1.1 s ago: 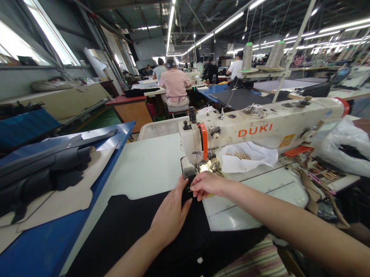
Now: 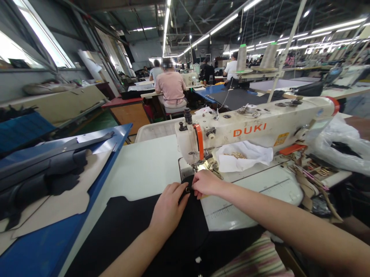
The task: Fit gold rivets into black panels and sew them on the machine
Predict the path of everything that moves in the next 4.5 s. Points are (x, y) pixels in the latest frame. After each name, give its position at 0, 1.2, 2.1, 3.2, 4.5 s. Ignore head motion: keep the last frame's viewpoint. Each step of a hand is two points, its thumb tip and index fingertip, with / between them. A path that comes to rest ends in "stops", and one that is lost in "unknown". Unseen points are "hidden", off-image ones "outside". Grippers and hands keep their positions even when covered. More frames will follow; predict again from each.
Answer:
black fabric panel: (176, 245) (178, 245) (178, 243) (179, 241) (180, 232)
left hand: (188, 194)/(190, 185) (189, 190)/(193, 193) (191, 190)/(195, 192) (193, 189)/(194, 193) (194, 187)/(196, 189)
right hand: (195, 190)/(192, 192) (194, 188)/(191, 194) (198, 193)/(197, 193) (207, 217)/(199, 211) (201, 215)/(195, 210)

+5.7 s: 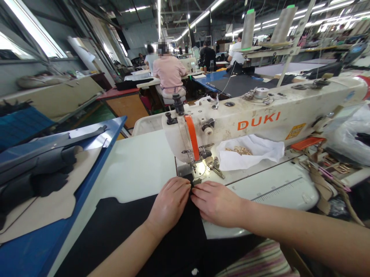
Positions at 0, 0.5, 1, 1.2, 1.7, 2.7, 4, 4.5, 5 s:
black fabric panel: (175, 244) (179, 233) (182, 218) (182, 216) (182, 217) (180, 224) (180, 221) stops
left hand: (189, 190)/(194, 188) (192, 184)/(198, 181) (193, 175)/(197, 173) (193, 174)/(196, 172) (193, 174)/(196, 173) (194, 176)/(197, 178) stops
right hand: (196, 209)/(192, 200) (199, 197)/(197, 195) (199, 185)/(199, 185) (199, 185)/(199, 185) (199, 185)/(199, 186) (199, 191)/(198, 191) (199, 190)/(200, 192) (199, 190)/(200, 192) (199, 187)/(198, 185)

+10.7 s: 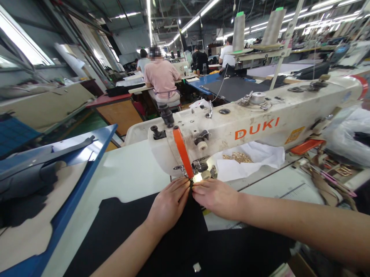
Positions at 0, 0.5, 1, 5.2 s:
black fabric panel: (176, 240) (177, 239) (177, 236) (150, 262)
left hand: (189, 190)/(193, 183) (189, 189)/(194, 184) (189, 188)/(194, 183) (126, 219)/(130, 209)

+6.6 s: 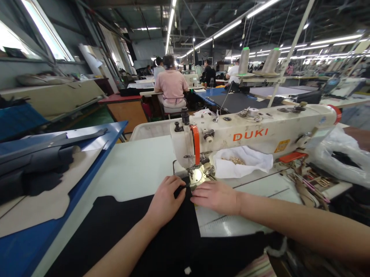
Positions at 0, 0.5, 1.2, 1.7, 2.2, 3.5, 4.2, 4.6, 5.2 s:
black fabric panel: (171, 239) (172, 236) (175, 229) (175, 236) (173, 234) (177, 224) stops
left hand: (184, 187)/(187, 187) (186, 185)/(189, 185) (191, 184)/(192, 184) (190, 186)/(193, 186) (189, 185)/(192, 183) (191, 178)/(193, 179) (191, 177)/(193, 178) (189, 182)/(192, 177) (190, 183)/(193, 177)
right hand: (197, 199)/(192, 200) (192, 205)/(188, 202) (195, 201)/(191, 199) (194, 205)/(191, 204) (194, 202)/(191, 201) (197, 194)/(195, 194) (196, 193)/(194, 193) stops

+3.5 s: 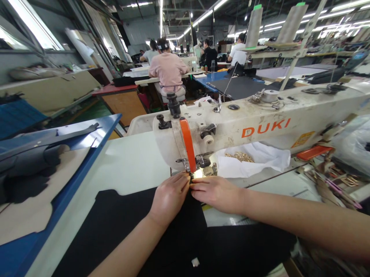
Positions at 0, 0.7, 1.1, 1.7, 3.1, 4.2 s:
black fabric panel: (175, 232) (176, 231) (173, 231) (173, 231) (171, 230) (137, 269)
left hand: (189, 181)/(192, 181) (189, 179)/(192, 180) (187, 185)/(191, 178) (188, 186)/(192, 179) (188, 182)/(191, 176) (38, 262)/(51, 241)
right hand: (196, 199)/(194, 197) (196, 197)/(194, 197) (196, 198)/(192, 195) (196, 198)/(192, 195) (196, 194)/(192, 190) (200, 221)/(189, 214)

